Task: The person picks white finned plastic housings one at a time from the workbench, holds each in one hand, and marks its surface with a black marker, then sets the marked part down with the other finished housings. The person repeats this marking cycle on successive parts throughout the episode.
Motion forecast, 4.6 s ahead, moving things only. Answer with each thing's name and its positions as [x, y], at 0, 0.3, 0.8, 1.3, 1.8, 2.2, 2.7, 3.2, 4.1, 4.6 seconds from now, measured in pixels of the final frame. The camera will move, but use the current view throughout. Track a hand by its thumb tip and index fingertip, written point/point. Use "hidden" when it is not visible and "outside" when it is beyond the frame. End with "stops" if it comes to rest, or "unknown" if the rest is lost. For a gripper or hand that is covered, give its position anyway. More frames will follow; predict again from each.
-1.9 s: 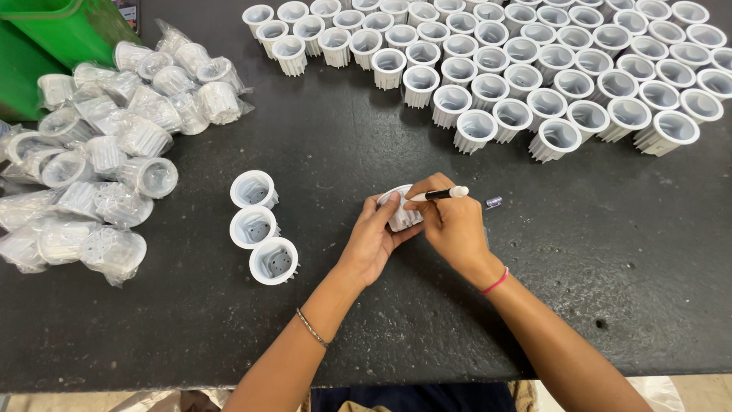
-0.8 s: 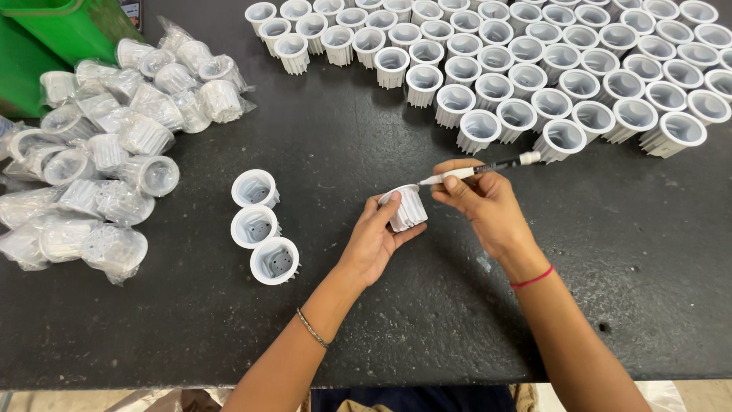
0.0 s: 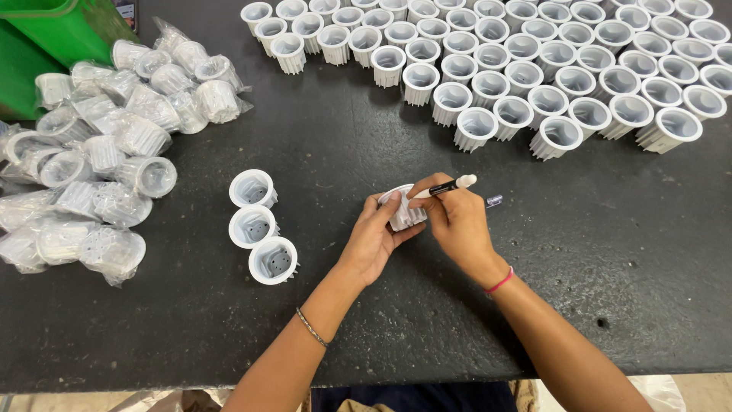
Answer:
black and white marker pen: [441, 188] [435, 195] [437, 194] [428, 199] stops

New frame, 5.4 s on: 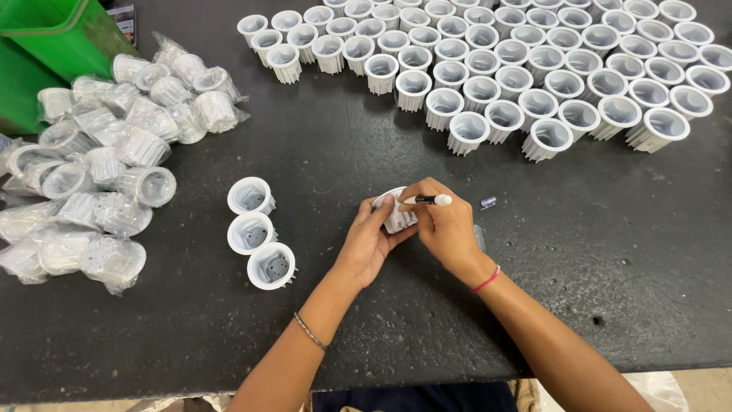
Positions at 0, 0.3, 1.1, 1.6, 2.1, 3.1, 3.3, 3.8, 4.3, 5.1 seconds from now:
black and white marker pen: [424, 200] [417, 204] [426, 190] [468, 168] [463, 168] [432, 189] [429, 191] [426, 199] stops
right hand: [416, 204]/[406, 201] [412, 206]/[405, 200] [412, 199]/[407, 196] [440, 176]/[431, 170] [436, 180]/[426, 179] [416, 203]/[411, 198] stops

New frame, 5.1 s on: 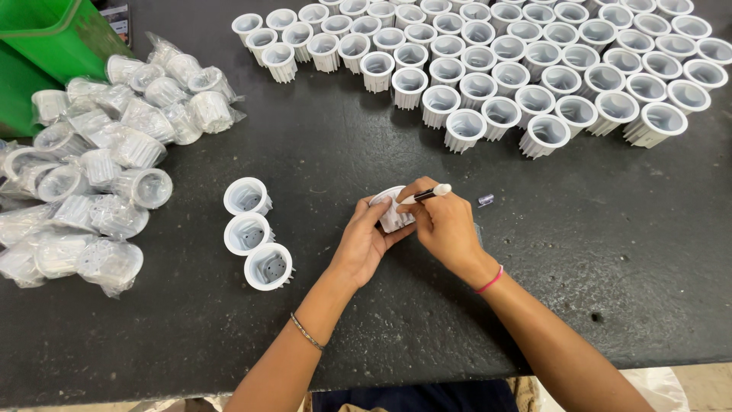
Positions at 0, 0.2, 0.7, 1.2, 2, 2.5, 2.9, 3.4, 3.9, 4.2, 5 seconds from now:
black and white marker pen: [423, 196] [426, 194] [427, 197] [420, 195] [460, 169] [435, 183] [427, 188] [423, 194] [424, 194] [415, 200] [453, 166]
right hand: [416, 204]/[406, 200] [417, 204]/[407, 200] [417, 205]/[404, 202] [412, 205]/[402, 203] [430, 182]/[422, 173] [415, 199]/[409, 195] [415, 203]/[405, 200] [418, 205]/[405, 203] [419, 205]/[406, 203] [418, 209]/[405, 205] [422, 182]/[418, 183]

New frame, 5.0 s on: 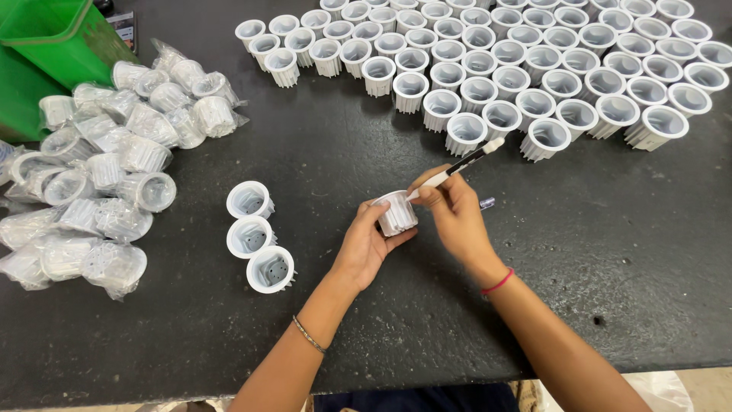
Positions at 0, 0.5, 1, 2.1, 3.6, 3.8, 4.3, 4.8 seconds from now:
white finned plastic housing: [395, 213] [390, 212] [384, 209] [368, 189] [397, 202] stops
black and white marker pen: [453, 169] [467, 161] [459, 172] [584, 227] outside outside outside outside
left hand: [382, 204]/[389, 201] [380, 203]/[385, 196] [376, 201]/[378, 197] [371, 191]/[355, 179] [397, 202]/[381, 190] stops
right hand: [422, 186]/[418, 187] [449, 171]/[435, 170] [441, 178]/[428, 177] [545, 225]/[551, 216] outside outside outside outside

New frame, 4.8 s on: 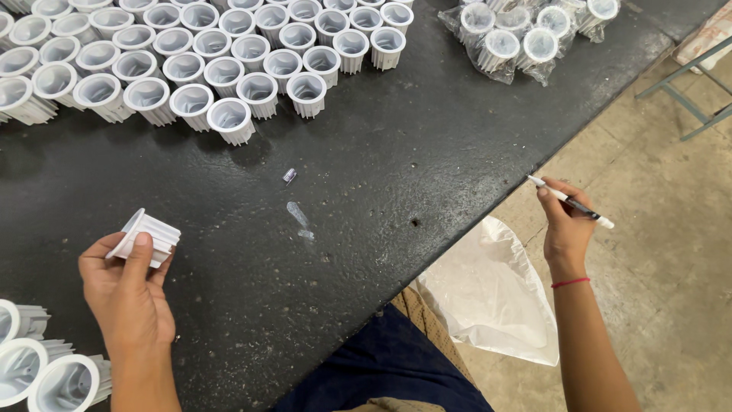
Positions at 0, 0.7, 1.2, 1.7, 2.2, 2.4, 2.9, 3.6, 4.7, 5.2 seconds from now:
white finned plastic housing: [146, 238] [142, 242] [141, 248] [137, 257] [138, 253] [145, 251] [158, 252] stops
black and white marker pen: [570, 201] [577, 198] [446, 144] [186, 86] [147, 177] [151, 170] [145, 192] [144, 215] [152, 211] [147, 222]
left hand: [140, 240]/[120, 236] [136, 242]/[117, 239] [131, 249]/[122, 241] [100, 257]/[130, 245] [106, 252]/[130, 241] [112, 248]/[139, 238] [124, 249]/[152, 237] stops
right hand: [544, 191]/[552, 185] [548, 185]/[555, 178] [429, 147]/[422, 140] [109, 121]/[109, 105] [138, 209]/[134, 203] [143, 204]/[139, 204] [140, 224]/[136, 224] [138, 236]/[134, 240] [146, 230]/[139, 236] [144, 233]/[139, 239]

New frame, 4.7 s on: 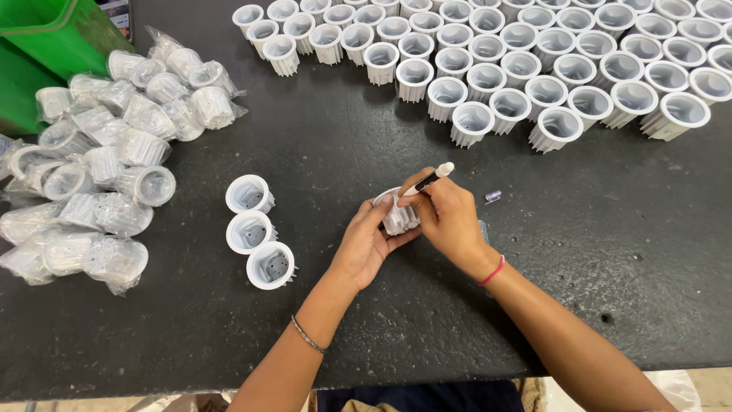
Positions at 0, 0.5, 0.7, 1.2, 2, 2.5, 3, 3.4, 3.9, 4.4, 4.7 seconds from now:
black and white marker pen: [424, 183] [417, 190] [423, 184] [424, 184] [415, 194] [415, 192] [413, 195] [432, 176] [465, 150] [452, 150] [431, 163]
right hand: [410, 195]/[405, 198] [408, 197]/[405, 200] [410, 197]/[406, 200] [411, 196]/[407, 200] [409, 201]/[405, 201] [409, 201]/[405, 201] [409, 201]/[406, 198] [414, 194]/[411, 190] [432, 167]/[426, 158] [421, 175]/[419, 171] [418, 179]/[419, 170]

